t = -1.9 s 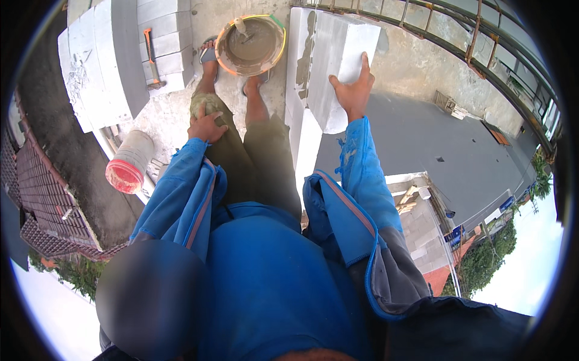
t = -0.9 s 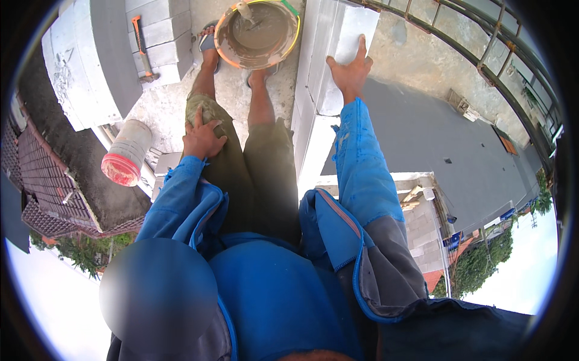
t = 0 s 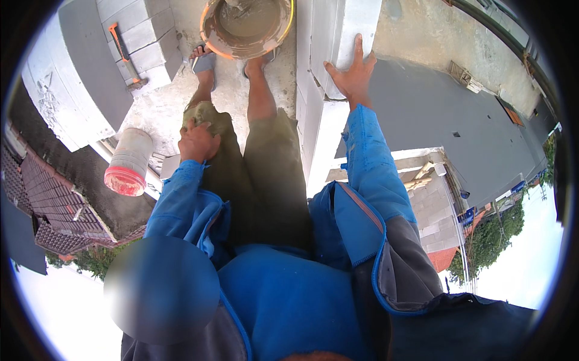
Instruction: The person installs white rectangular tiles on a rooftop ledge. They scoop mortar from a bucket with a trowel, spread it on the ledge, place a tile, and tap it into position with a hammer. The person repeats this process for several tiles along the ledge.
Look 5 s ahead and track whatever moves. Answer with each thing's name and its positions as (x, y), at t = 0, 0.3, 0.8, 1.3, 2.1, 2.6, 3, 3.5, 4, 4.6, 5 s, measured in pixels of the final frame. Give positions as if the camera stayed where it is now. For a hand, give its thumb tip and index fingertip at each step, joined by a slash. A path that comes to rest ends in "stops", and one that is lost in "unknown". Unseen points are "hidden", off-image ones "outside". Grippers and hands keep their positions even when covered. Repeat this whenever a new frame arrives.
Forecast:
hammer with orange and black handle: (125, 58) (125, 58) (125, 58) (125, 58) (115, 75) (251, 158) (326, 147) (363, 129) (342, 125) (353, 135) (318, 132)
left hand: (217, 136)/(208, 122) (211, 137)/(203, 122) (209, 137)/(200, 122) (156, 55)/(133, 55) (133, 67)/(130, 72) (236, 108)/(267, 96) (356, 56)/(353, 44) (351, 53)/(348, 45) (349, 54)/(345, 46) (348, 55)/(345, 45) (351, 56)/(350, 46)
right hand: (326, 65)/(360, 37) (329, 66)/(362, 38) (328, 68)/(359, 39) (332, 65)/(363, 40) (177, 121)/(175, 130) (282, 141)/(273, 139) (317, 157)/(314, 149) (376, 129)/(376, 119) (343, 133)/(346, 123) (350, 144)/(359, 134) (311, 139)/(321, 134)

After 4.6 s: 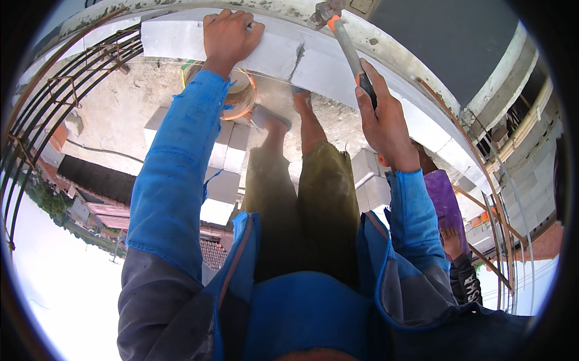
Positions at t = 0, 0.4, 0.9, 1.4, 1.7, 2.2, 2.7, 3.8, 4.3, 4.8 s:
hammer with orange and black handle: (358, 74) (334, 107) (329, 95) (280, 53) (204, 24) (214, 12) (233, 20) (326, 90) (308, 124) (213, 44)
left hand: (257, 25)/(249, 23) (258, 21)/(250, 17) (265, 19)/(255, 17) (267, 17)/(259, 12) (268, 14)/(261, 10) (271, 17)/(260, 17) (271, 23)/(260, 19) (266, 22)/(258, 19) (255, 24)/(244, 12) (237, 45)/(216, 44)
right hand: (360, 91)/(364, 63) (332, 122)/(340, 106) (332, 109)/(341, 98) (285, 70)/(299, 51) (220, 28)/(229, 12) (225, 19)/(231, 4) (242, 32)/(248, 14) (328, 103)/(339, 95) (312, 141)/(319, 133) (235, 57)/(235, 38)

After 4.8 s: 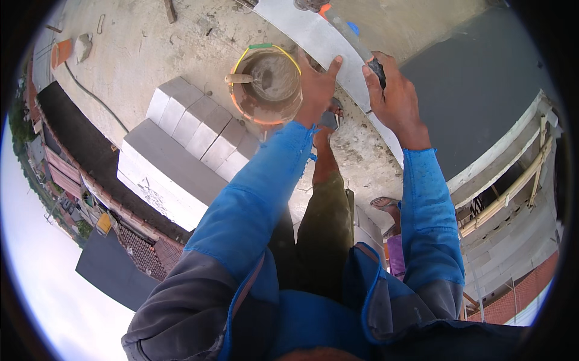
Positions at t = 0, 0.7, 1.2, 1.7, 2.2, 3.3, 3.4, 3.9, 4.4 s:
hammer with orange and black handle: (359, 47) (348, 33) (374, 51) (404, 115) (396, 120) (385, 112) (375, 92) (350, 43) (363, 61)
left hand: (340, 58)/(312, 44) (343, 58)/(305, 43) (341, 60)/(305, 51) (341, 62)/(316, 47) (342, 63)/(311, 49) (331, 59)/(291, 48) (333, 60)/(301, 48) (345, 72)/(311, 54) (347, 71)/(311, 55)
right hand: (366, 70)/(371, 55) (357, 48)/(361, 39) (368, 58)/(374, 53) (404, 133)/(410, 126) (397, 135)/(403, 130) (389, 131)/(393, 133) (380, 115)/(385, 113) (339, 47)/(351, 44) (366, 78)/(373, 76)

